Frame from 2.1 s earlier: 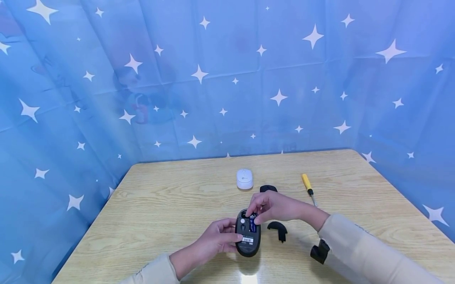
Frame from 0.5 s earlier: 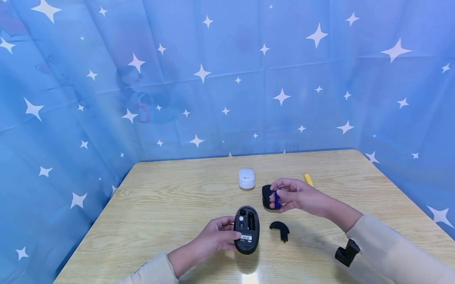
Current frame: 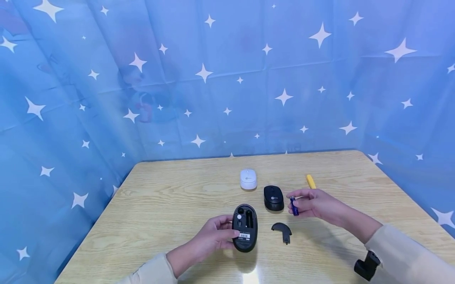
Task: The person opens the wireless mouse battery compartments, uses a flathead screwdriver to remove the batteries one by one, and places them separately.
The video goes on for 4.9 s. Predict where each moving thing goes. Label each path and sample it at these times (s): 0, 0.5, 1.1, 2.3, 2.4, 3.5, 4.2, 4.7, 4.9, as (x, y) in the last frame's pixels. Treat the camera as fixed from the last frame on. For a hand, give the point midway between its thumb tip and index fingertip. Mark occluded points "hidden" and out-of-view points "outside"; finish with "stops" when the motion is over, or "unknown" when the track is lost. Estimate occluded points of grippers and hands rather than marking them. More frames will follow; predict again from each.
black wireless mouse with white label: (245, 228) (234, 218) (206, 199) (166, 193) (165, 193) stops
blue battery: (294, 207) (297, 222) (298, 228) (297, 230) (297, 231) (297, 231) (293, 231) stops
left hand: (246, 228) (235, 218) (206, 200) (164, 193) (163, 193) (160, 192) (156, 192) (152, 185) (160, 184)
right hand: (297, 200) (299, 217) (301, 223) (301, 226) (301, 226) (301, 226) (302, 226) (302, 221) (301, 214)

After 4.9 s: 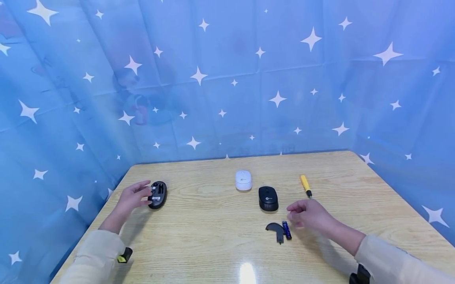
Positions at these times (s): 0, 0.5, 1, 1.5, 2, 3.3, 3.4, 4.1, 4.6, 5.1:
black wireless mouse with red sensor light: (268, 198) (268, 198) (268, 198) (268, 198) (268, 198) (269, 199) (269, 200) (265, 195) (259, 192) (253, 196)
left hand: (155, 186) (195, 189) (239, 200) (260, 202) (268, 202) (271, 202) (270, 202) (266, 195) (258, 191) (253, 189)
right hand: (295, 214) (290, 198) (286, 193) (282, 202) (282, 203) (280, 202) (281, 202) (278, 194) (273, 190) (265, 191)

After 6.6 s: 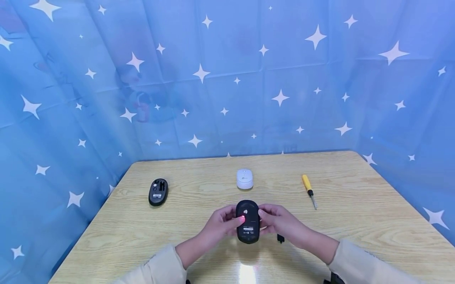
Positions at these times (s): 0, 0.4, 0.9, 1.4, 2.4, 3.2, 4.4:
black wireless mouse with red sensor light: (247, 222) (246, 224) (245, 226) (245, 228) (246, 229) (246, 230) (242, 229)
black curved battery cover: (249, 206) (248, 208) (246, 209) (247, 212) (248, 211) (247, 206) (258, 187)
right hand: (260, 213) (259, 214) (257, 209) (249, 213) (249, 213) (249, 208) (266, 187)

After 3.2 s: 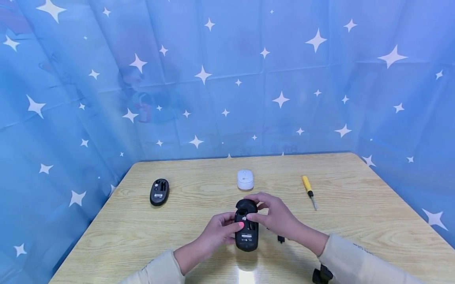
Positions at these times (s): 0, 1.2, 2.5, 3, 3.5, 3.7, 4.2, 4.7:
black curved battery cover: (248, 205) (259, 187) (259, 206) stops
right hand: (250, 207) (266, 187) (266, 207) (266, 208) (266, 209) (266, 209) (267, 205) (277, 190)

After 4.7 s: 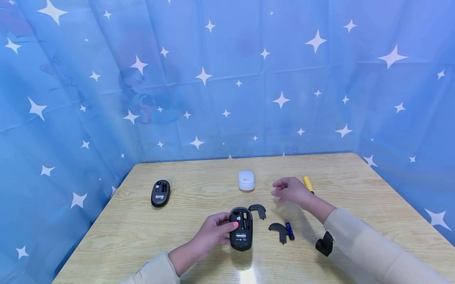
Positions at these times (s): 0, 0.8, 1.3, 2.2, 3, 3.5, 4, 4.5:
yellow-handled screwdriver: (309, 187) (309, 187) (309, 187) (311, 193) (310, 193) (306, 189) (300, 181) (283, 177)
right hand: (278, 191) (306, 169) (315, 174) (313, 183) (312, 185) (309, 177) (305, 167) (290, 160)

